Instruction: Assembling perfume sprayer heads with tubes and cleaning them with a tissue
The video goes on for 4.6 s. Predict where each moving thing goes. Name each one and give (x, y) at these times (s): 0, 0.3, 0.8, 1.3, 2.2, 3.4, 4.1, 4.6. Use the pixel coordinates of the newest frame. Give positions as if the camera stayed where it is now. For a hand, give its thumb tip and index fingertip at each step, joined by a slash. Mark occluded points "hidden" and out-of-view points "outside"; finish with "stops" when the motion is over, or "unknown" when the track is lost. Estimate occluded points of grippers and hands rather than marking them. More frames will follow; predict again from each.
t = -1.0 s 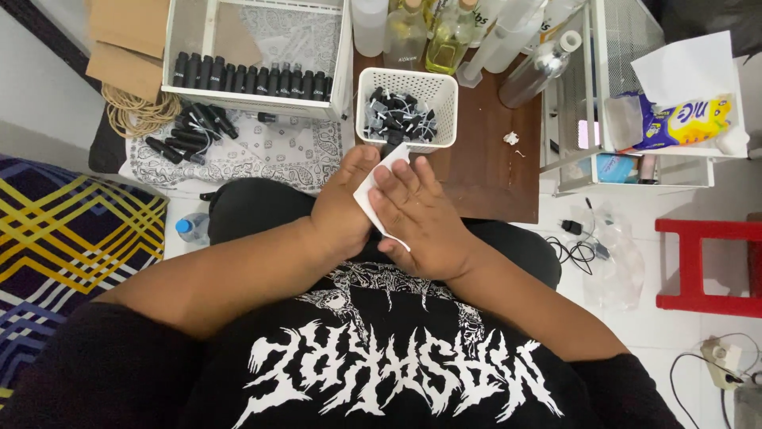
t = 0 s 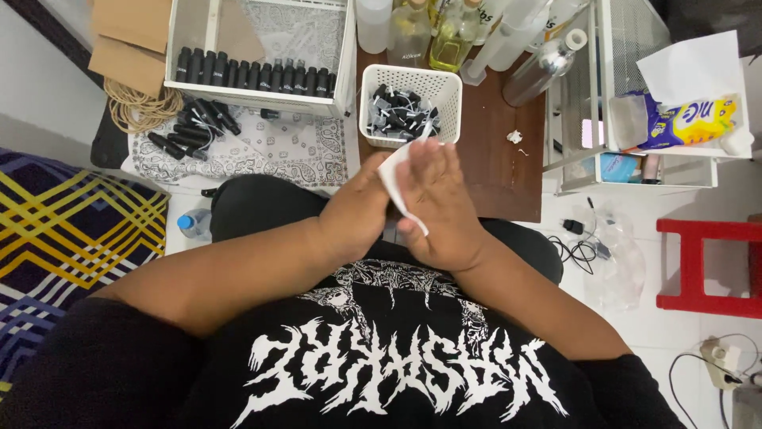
small black spray bottle: (388, 148) (386, 149) (390, 144) (391, 143) (398, 141) (406, 142) (402, 189) (404, 173)
folded white tissue: (394, 182) (376, 191) (379, 191) (377, 189) (399, 178) (396, 183) (408, 176) (402, 178)
left hand: (392, 164)/(402, 166) (368, 148)/(381, 143) (374, 149)/(389, 158) (374, 151)/(384, 141) (399, 163)/(396, 139) (397, 173)/(402, 154) (406, 183)/(418, 168) (407, 177)/(412, 160)
right hand: (398, 228)/(392, 169) (385, 247)/(372, 186) (389, 244)/(377, 183) (388, 241)/(379, 179) (404, 228)/(400, 161) (400, 230)/(397, 167) (413, 224)/(407, 156) (409, 229)/(400, 164)

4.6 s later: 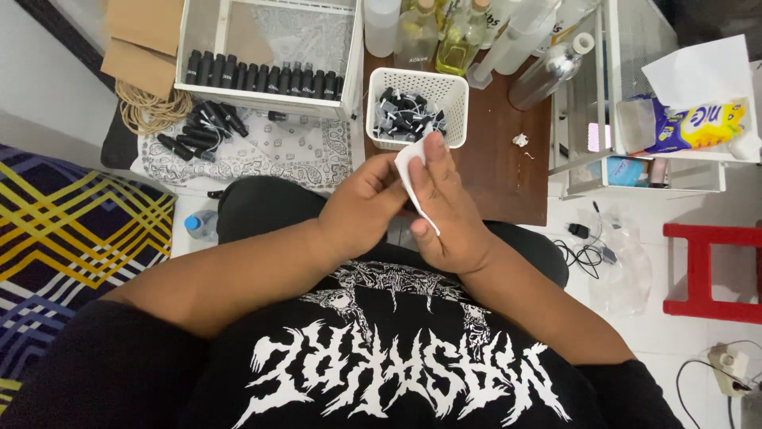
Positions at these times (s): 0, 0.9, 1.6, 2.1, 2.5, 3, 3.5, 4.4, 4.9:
small black spray bottle: (412, 172) (416, 144) (414, 156) (435, 173) (427, 182) (428, 178) (426, 177) (419, 188) (433, 195)
folded white tissue: (410, 176) (410, 186) (456, 179) (467, 173) (464, 177) (462, 177) (465, 180) (443, 195) (456, 203)
left hand: (414, 176)/(419, 159) (406, 165)/(415, 152) (406, 155)/(420, 146) (437, 175)/(439, 158) (437, 183)/(435, 166) (428, 181)/(433, 164) (427, 181)/(430, 164) (428, 187)/(424, 177) (434, 202)/(431, 170)
right hand: (416, 228)/(408, 162) (419, 237)/(409, 171) (491, 201)/(468, 141) (458, 182)/(464, 158) (455, 182)/(463, 174) (454, 181)/(462, 174) (514, 206)/(459, 159) (446, 196)/(453, 176) (465, 190)/(454, 184)

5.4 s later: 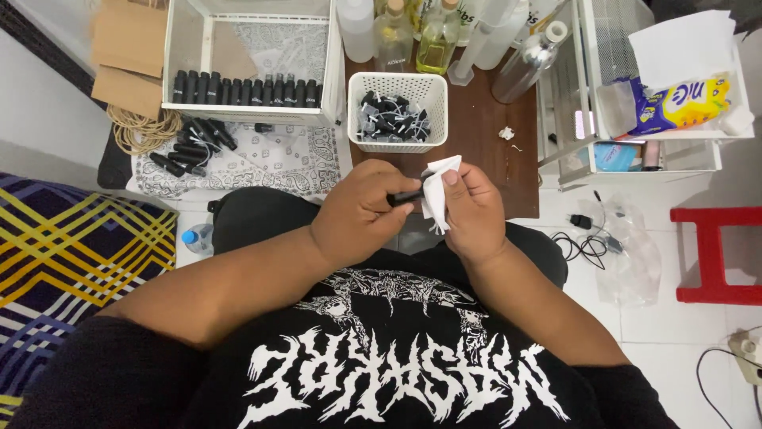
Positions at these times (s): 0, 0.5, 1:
left hand: (410, 203)/(418, 182) (410, 199)/(420, 181) (423, 191)/(415, 187)

